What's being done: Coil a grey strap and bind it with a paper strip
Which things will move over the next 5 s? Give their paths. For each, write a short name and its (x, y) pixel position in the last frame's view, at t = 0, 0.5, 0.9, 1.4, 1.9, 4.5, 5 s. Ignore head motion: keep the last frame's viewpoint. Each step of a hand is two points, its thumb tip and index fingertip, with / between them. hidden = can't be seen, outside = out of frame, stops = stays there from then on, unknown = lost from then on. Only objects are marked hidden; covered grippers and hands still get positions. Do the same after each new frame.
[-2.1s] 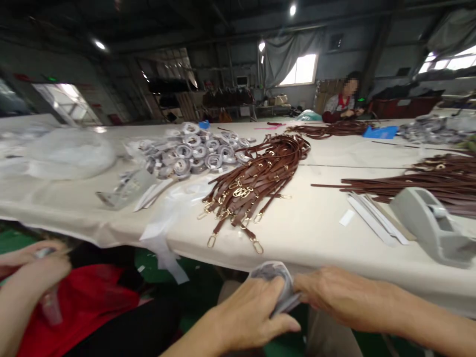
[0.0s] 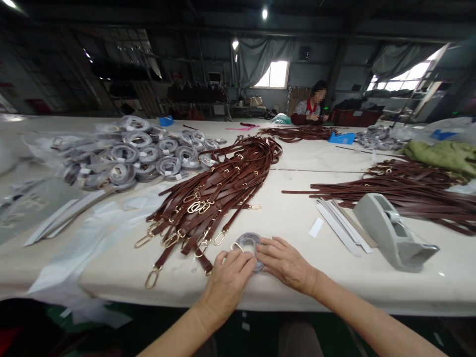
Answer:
short white and tan paper strip: (316, 227) (316, 227) (316, 227) (316, 227) (316, 227) hidden (339, 237)
left hand: (251, 267)/(257, 259) (247, 267)/(257, 260) (248, 266)/(257, 259) (249, 266)/(256, 256) (246, 259)/(252, 255) (255, 260)/(251, 245) unknown
right hand: (263, 269)/(254, 258) (261, 238)/(253, 239) (243, 233)/(241, 216) (253, 273)/(247, 244) (259, 262)/(252, 245) unknown

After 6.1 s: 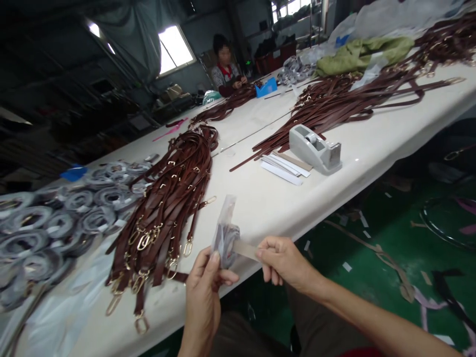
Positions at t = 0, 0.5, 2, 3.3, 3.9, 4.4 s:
coiled grey strap in plastic sleeve: (225, 243) (225, 247) (247, 266) (242, 286) (253, 285) (247, 299)
short white and tan paper strip: (247, 251) (240, 259) (239, 259) (242, 276) (251, 283) (251, 295)
left hand: (225, 252)/(218, 252) (221, 258)/(218, 258) (247, 267)/(255, 262) (247, 282)/(251, 288) (254, 295)/(257, 299) (254, 298)/(255, 294)
right hand: (255, 252)/(258, 260) (242, 255)/(247, 264) (254, 271)/(253, 277) (249, 285)/(253, 288) (254, 298)/(255, 298) (253, 305)/(244, 309)

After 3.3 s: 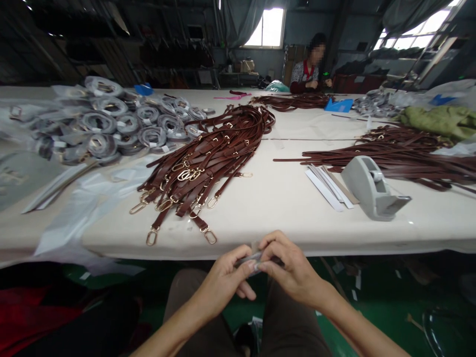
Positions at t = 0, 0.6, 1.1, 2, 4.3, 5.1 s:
coiled grey strap in plastic sleeve: (253, 261) (262, 267) (253, 274) (253, 285) hidden (272, 254)
short white and tan paper strip: (256, 253) (261, 263) (258, 273) (256, 281) hidden (275, 256)
left hand: (259, 261)/(255, 268) (261, 275)/(257, 280) (258, 277)/(257, 275) (256, 276)/(255, 284) unknown
right hand: (262, 265)/(264, 269) (261, 277)/(260, 278) (260, 283)/(250, 281) (265, 283)/(250, 272) (342, 240)/(341, 252) (279, 259)/(278, 276)

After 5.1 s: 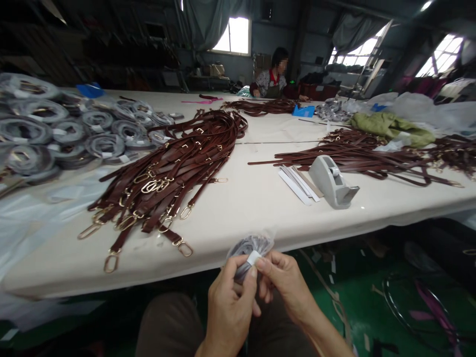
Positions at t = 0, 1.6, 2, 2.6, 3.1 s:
coiled grey strap in plastic sleeve: (250, 256) hidden (164, 258) hidden hidden

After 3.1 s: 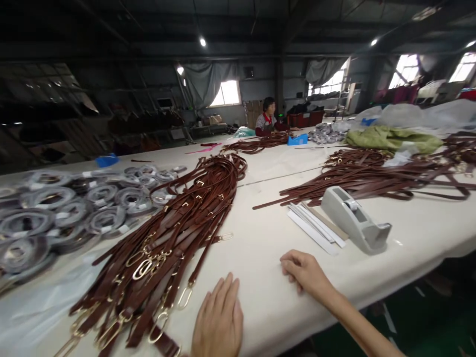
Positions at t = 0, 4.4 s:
left hand: (237, 305)/(240, 278) outside
right hand: (285, 263)/(281, 268) (219, 332)/(227, 329)

